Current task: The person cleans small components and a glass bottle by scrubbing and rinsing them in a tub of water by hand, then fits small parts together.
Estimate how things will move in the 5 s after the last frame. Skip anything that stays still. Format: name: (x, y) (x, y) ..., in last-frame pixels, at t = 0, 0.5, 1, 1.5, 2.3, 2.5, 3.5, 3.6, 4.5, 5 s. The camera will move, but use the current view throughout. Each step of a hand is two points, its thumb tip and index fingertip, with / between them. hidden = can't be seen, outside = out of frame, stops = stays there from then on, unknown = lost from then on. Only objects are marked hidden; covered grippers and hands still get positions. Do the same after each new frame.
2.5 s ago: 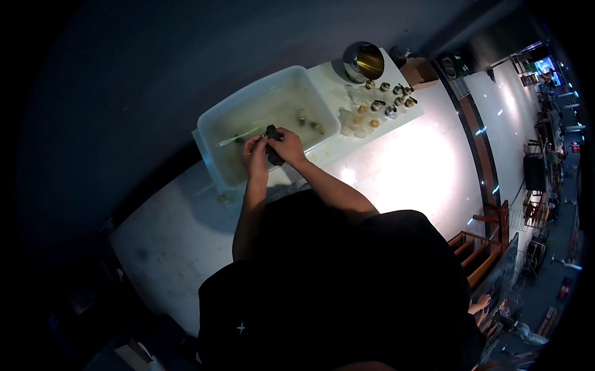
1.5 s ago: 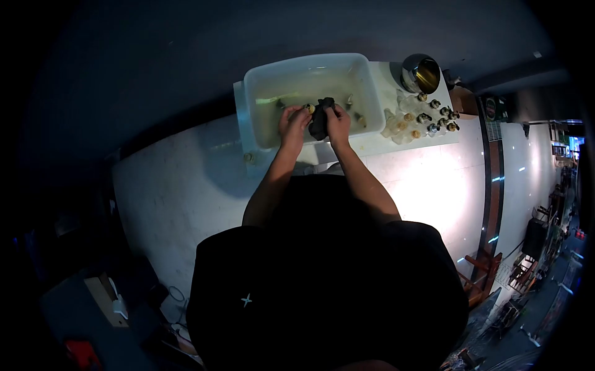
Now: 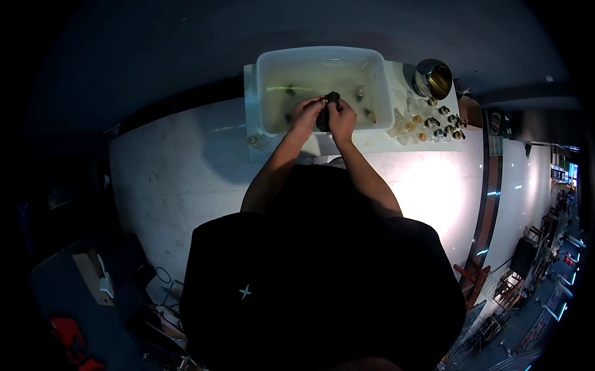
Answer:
gold metal pourer spout: (324, 100) (324, 103) (321, 101) (321, 100) (320, 103) (322, 100) (313, 107) hidden hidden hidden
left hand: (321, 103)/(323, 97) (322, 105)/(323, 99) (318, 101)/(315, 93) (315, 98)/(311, 93) (315, 97)/(314, 94) (317, 99)/(317, 95) (311, 95)/(313, 99) (311, 95)/(311, 97) (322, 101)/(318, 101) (321, 100)/(319, 102)
right hand: (333, 103)/(334, 102) (332, 104)/(333, 101) (334, 104)/(331, 101) (323, 106)/(326, 98) (337, 103)/(333, 97) (326, 107)/(325, 97) (325, 105)/(325, 99) (319, 109)/(321, 98) (317, 112)/(325, 108) (317, 113)/(324, 110)

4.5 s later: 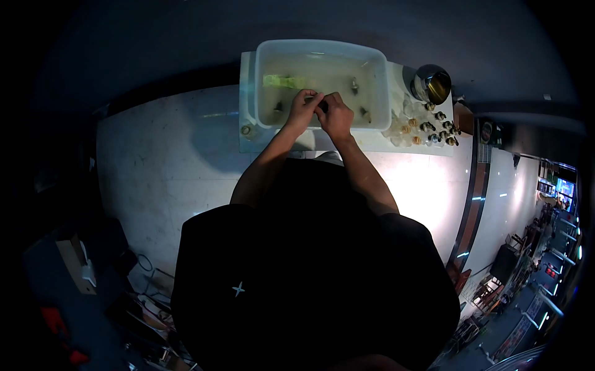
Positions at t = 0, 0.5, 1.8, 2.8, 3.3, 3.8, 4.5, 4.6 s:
dark cleaning cloth: (323, 106) (321, 107) (323, 106) (315, 104) (335, 106) (338, 99) (336, 99) (333, 99)
left hand: (321, 95)/(317, 95) (320, 94)/(318, 97) (317, 93)/(314, 95) (311, 89)/(307, 93) (305, 89)/(306, 89) (301, 87)/(308, 87) (303, 89)/(302, 87) (305, 90)/(302, 87)
right hand: (316, 107)/(324, 103) (316, 107)/(323, 105) (316, 106)/(321, 99) (311, 116)/(316, 112) (344, 91)/(347, 93) (338, 98)/(343, 93) (331, 102)/(338, 95) (328, 107)/(335, 98)

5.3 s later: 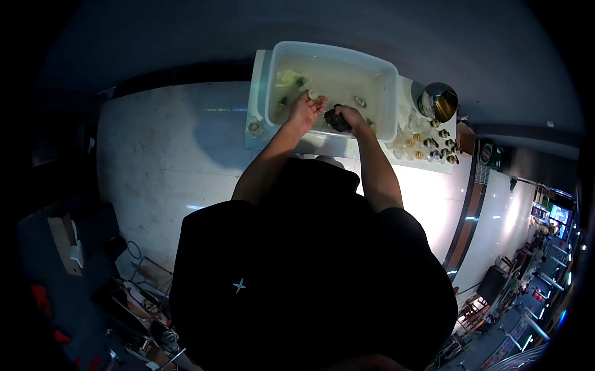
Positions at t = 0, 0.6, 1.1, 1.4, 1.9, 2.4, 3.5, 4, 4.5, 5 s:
dark cleaning cloth: (337, 120) (339, 86) (327, 78) (330, 81) (343, 105) (341, 112) (329, 119) (328, 120) (328, 118) (326, 113)
gold metal pourer spout: (313, 95) (321, 99) (327, 102) (318, 97) (319, 97) hidden (342, 105) stops
left hand: (309, 92)/(317, 93) (322, 99)/(321, 105) (325, 100)/(323, 102) (317, 95)/(314, 99) (316, 92)/(315, 99) (317, 95)/(317, 97) (321, 100)/(316, 102) (319, 111)/(319, 106) (318, 110)/(319, 107) (332, 114)/(331, 94)
right hand: (335, 112)/(334, 113) (342, 84)/(344, 78) (330, 74)/(333, 70) (334, 77)/(335, 73) (340, 97)/(343, 97) (336, 107)/(340, 105) (337, 110)/(343, 99) (339, 103)/(344, 101) stops

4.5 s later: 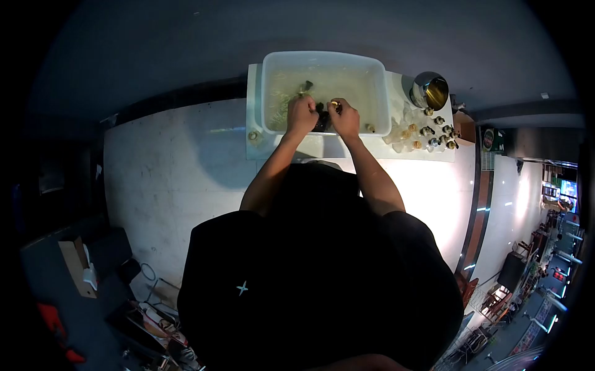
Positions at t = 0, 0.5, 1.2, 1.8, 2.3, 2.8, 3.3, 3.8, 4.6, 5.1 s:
dark cleaning cloth: (321, 118) (318, 113) (311, 118) (311, 117) (286, 106) (300, 117) (306, 120) (314, 122) (310, 116) (322, 80)
gold metal pourer spout: (336, 105) (334, 105) (334, 105) (335, 104) (319, 104) hidden hidden hidden hidden hidden
left hand: (311, 112)/(311, 109) (324, 114)/(321, 96) (309, 108)/(302, 103) (308, 114)/(307, 99) (313, 98)/(314, 99) (288, 101)/(287, 101) (288, 98)/(287, 97) (291, 98)/(290, 98) (302, 105)/(305, 100) (326, 112)/(326, 102)
right hand: (330, 104)/(335, 102) (329, 105)/(334, 102) (328, 105)/(333, 102) (329, 105)/(334, 103) (319, 109)/(320, 98) (294, 123)/(291, 105) (304, 122)/(308, 117) (307, 120)/(310, 123) (303, 129)/(314, 126) (321, 83)/(327, 87)

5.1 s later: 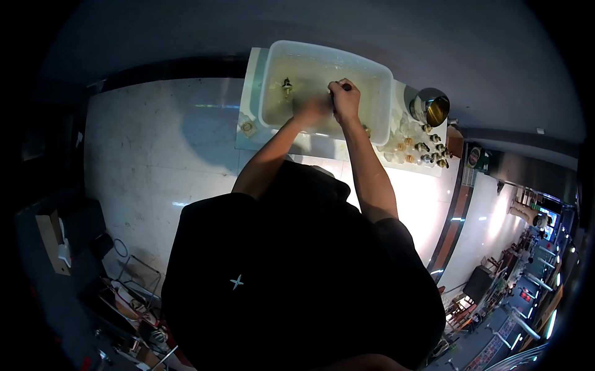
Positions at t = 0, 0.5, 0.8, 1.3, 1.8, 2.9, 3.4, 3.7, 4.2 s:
dark cleaning cloth: (342, 90) (334, 88) (331, 113) (338, 121) (341, 117) stops
black ribbed rubber stopper: hidden hidden hidden hidden hidden (307, 104) (341, 94) (336, 98) (331, 98)
left hand: (326, 112)/(328, 102) (328, 106)/(329, 99) (310, 113)/(311, 109) (324, 109)/(323, 104) (308, 99)/(306, 98) (295, 85)/(292, 79) (302, 88)/(301, 83) (304, 82)/(302, 76) (305, 83)/(305, 82)
right hand: (331, 84)/(336, 90) (336, 79)/(336, 86) (331, 99)/(333, 103) (331, 112)/(333, 111) (364, 108)/(362, 106) (301, 107)/(304, 103) (332, 92)/(340, 90) (326, 97)/(336, 98) (330, 97)/(331, 95)

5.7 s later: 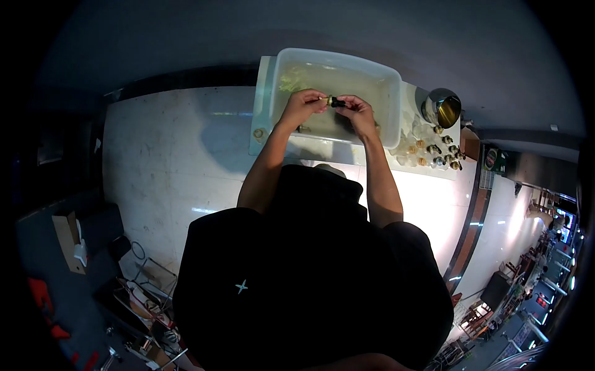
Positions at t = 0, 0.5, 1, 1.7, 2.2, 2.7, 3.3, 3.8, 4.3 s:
gold metal pourer spout: (327, 100) (326, 101) (324, 104) (332, 105) (332, 109) (336, 113) (324, 102) (326, 109) (329, 114)
left hand: (324, 102)/(326, 98) (319, 100)/(323, 100) (319, 101)/(322, 104) (327, 101)/(325, 105) (326, 100)/(325, 117) (332, 106)/(331, 121) (320, 92)/(315, 108) (322, 99)/(320, 112) (326, 103)/(325, 117)
right hand: (339, 106)/(339, 98) (338, 107)/(338, 101) (337, 109)/(337, 101) (343, 108)/(342, 103) (340, 104)/(338, 117) (344, 108)/(341, 120) (342, 97)/(330, 114) (332, 112)/(330, 106) (333, 116)/(332, 113)

